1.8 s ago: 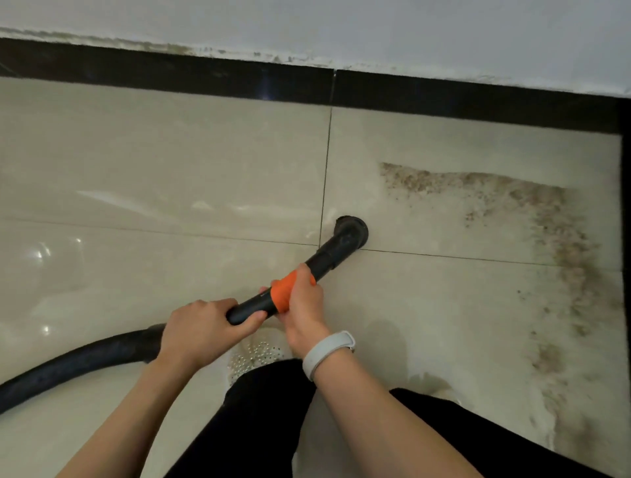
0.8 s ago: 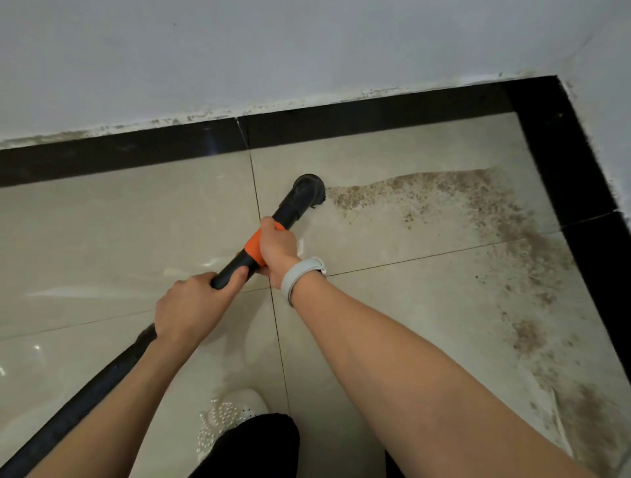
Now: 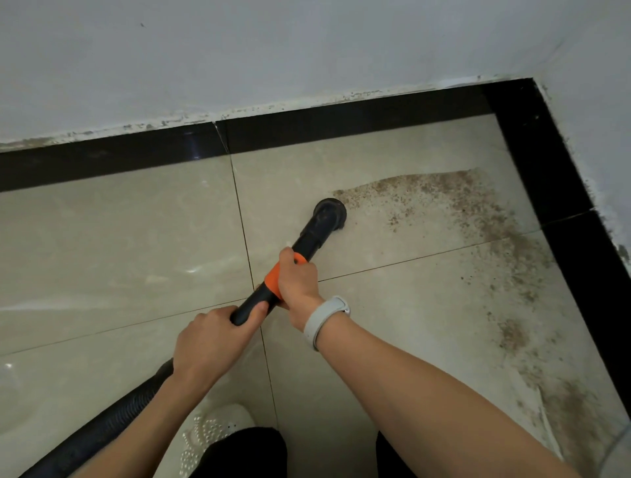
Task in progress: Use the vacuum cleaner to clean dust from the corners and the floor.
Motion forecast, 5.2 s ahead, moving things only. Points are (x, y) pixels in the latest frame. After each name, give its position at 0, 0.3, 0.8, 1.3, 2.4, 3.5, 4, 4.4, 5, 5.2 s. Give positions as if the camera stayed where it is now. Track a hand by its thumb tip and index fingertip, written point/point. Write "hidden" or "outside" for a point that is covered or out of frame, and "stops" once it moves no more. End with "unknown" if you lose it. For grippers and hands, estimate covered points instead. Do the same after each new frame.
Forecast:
black and orange vacuum hose wand: (276, 279) (297, 252) (347, 234) (421, 213) (453, 165) (287, 305) (328, 268) (347, 317) (360, 255) (376, 245)
left hand: (261, 298)/(238, 332) (289, 272)/(269, 307) (342, 253)/(321, 284) (416, 228)/(388, 252) (426, 198)/(399, 203) (264, 328)/(249, 346) (309, 290)/(291, 308) (327, 339)/(306, 344) (344, 274)/(323, 292) (359, 262)/(337, 282)
right hand: (281, 250)/(283, 265) (301, 226)/(298, 241) (348, 210)/(342, 225) (423, 192)/(416, 204) (455, 146)/(444, 161) (295, 272)/(285, 289) (331, 236)/(324, 254) (353, 291)/(344, 304) (369, 227)/(359, 244) (383, 218)/(373, 235)

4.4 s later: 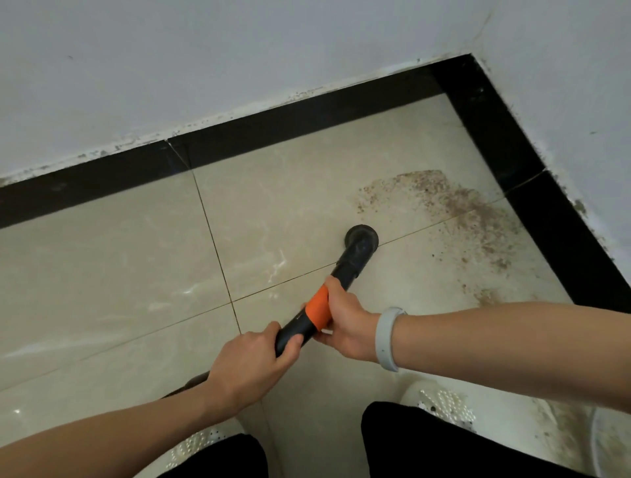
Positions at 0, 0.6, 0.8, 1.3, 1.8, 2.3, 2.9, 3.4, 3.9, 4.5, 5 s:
black and orange vacuum hose wand: (318, 309) (324, 247) (338, 235) (389, 211) (428, 224) (460, 210) (428, 231) (384, 260) (407, 227) (338, 266) (337, 257)
left hand: (299, 331)/(280, 340) (309, 267)/(292, 287) (323, 254)/(304, 276) (377, 228)/(353, 247) (418, 236)/(391, 252) (448, 219)/(416, 233) (414, 244)/(382, 251) (370, 275)/(339, 276) (395, 243)/(360, 252) (325, 285)/(300, 299) (321, 274)/(300, 295)
right hand: (323, 282)/(315, 297) (329, 218)/(322, 236) (343, 208)/(335, 226) (394, 187)/(382, 205) (435, 202)/(421, 218) (471, 192)/(455, 206) (440, 213)/(426, 223) (394, 240)/(381, 249) (414, 209)/(403, 220) (353, 243)/(339, 257) (349, 229)/(339, 246)

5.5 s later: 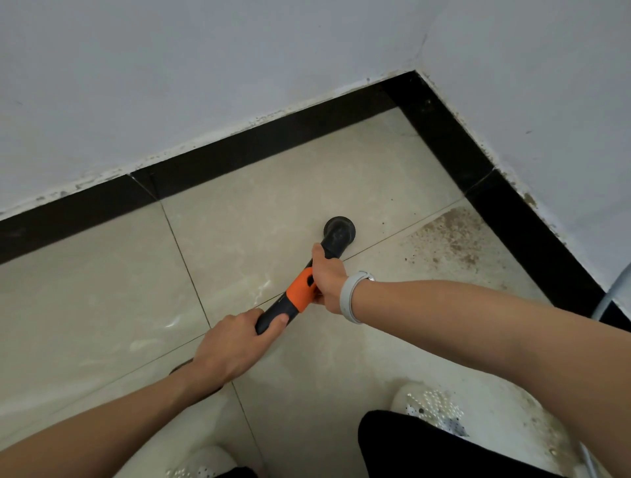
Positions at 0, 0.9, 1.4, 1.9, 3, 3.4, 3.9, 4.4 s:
black and orange vacuum hose wand: (301, 290) (375, 271) (363, 244) (363, 290) (359, 338) (327, 344) (190, 409) (270, 359)
left hand: (282, 312)/(261, 335) (368, 283)/(343, 305) (353, 258)/(329, 277) (356, 306)/(328, 327) (350, 353)/(323, 365) (315, 354)/(285, 373) (158, 401)/(142, 440) (243, 356)/(224, 388)
right hand: (321, 251)/(314, 270) (386, 234)/(379, 251) (373, 204)/(371, 224) (372, 248)/(367, 267) (385, 298)/(374, 319) (355, 301)/(352, 322) (239, 352)/(251, 372) (305, 311)/(312, 334)

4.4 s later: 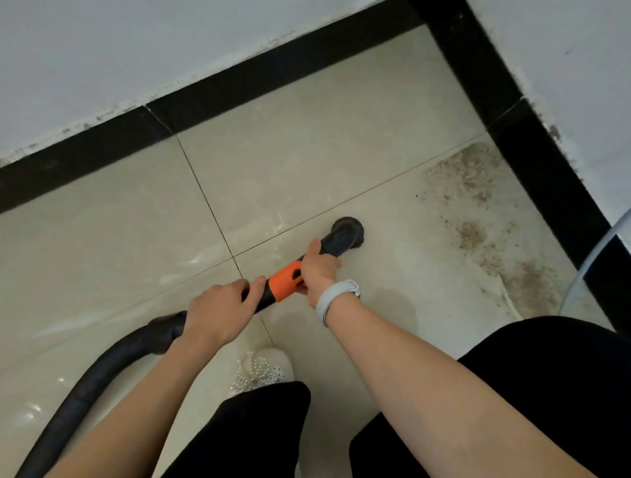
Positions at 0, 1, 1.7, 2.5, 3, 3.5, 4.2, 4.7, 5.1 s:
black and orange vacuum hose wand: (285, 281) (362, 201) (400, 231) (415, 177) (442, 174) (457, 195) (459, 202) (456, 215) (453, 215)
left hand: (262, 277)/(246, 302) (358, 205)/(331, 223) (392, 238)/(366, 242) (388, 197)/(364, 213) (418, 192)/(393, 205) (412, 222)/(389, 231) (405, 221)/(381, 232) (373, 241)/(351, 246) (371, 232)/(346, 244)
right hand: (316, 242)/(323, 264) (381, 170)/(372, 185) (423, 208)/(411, 219) (415, 160)/(404, 172) (447, 155)/(432, 169) (465, 176)/(448, 188) (457, 182)/(446, 194) (463, 191)/(450, 203) (440, 199)/(439, 207)

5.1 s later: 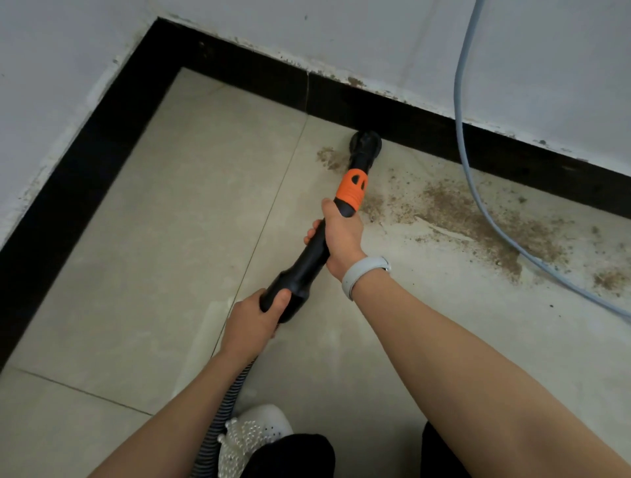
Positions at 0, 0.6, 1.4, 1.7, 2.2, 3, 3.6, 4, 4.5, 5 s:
black and orange vacuum hose wand: (340, 209) (323, 236) (308, 228) (306, 230) (346, 252) (425, 220) (344, 220) (396, 235) (408, 242) (324, 262)
left hand: (286, 289)/(278, 310) (270, 326)/(263, 335) (278, 303)/(273, 312) (276, 300)/(275, 315) (300, 313)/(295, 329) (377, 259)/(361, 267) (321, 263)/(299, 293) (370, 277)/(340, 300) (372, 276)/(342, 300) (298, 315)/(282, 350)
right hand: (319, 204)/(324, 211) (302, 230)/(305, 239) (307, 190)/(309, 204) (306, 191)/(307, 204) (352, 216)/(350, 226) (433, 185)/(426, 198) (348, 187)/(348, 198) (403, 204)/(400, 216) (415, 211)/(413, 222) (330, 223)/(329, 235)

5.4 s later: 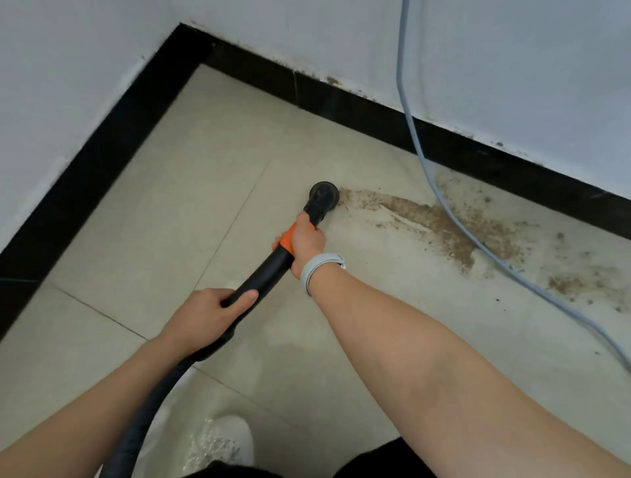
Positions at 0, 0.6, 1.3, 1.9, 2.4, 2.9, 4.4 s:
black and orange vacuum hose wand: (284, 250) (283, 268) (339, 296) (301, 280) (330, 257) (362, 262) (367, 285)
left hand: (254, 288)/(229, 318) (253, 311)/(233, 337) (304, 332)/(275, 350) (274, 323)/(251, 348) (300, 294)/(278, 320) (331, 297)/(305, 320) (331, 317)/(310, 339)
right hand: (293, 217)/(290, 227) (292, 235)/(290, 244) (353, 262)/(348, 273) (314, 247)/(311, 257) (338, 226)/(334, 234) (372, 233)/(369, 242) (389, 254)/(383, 264)

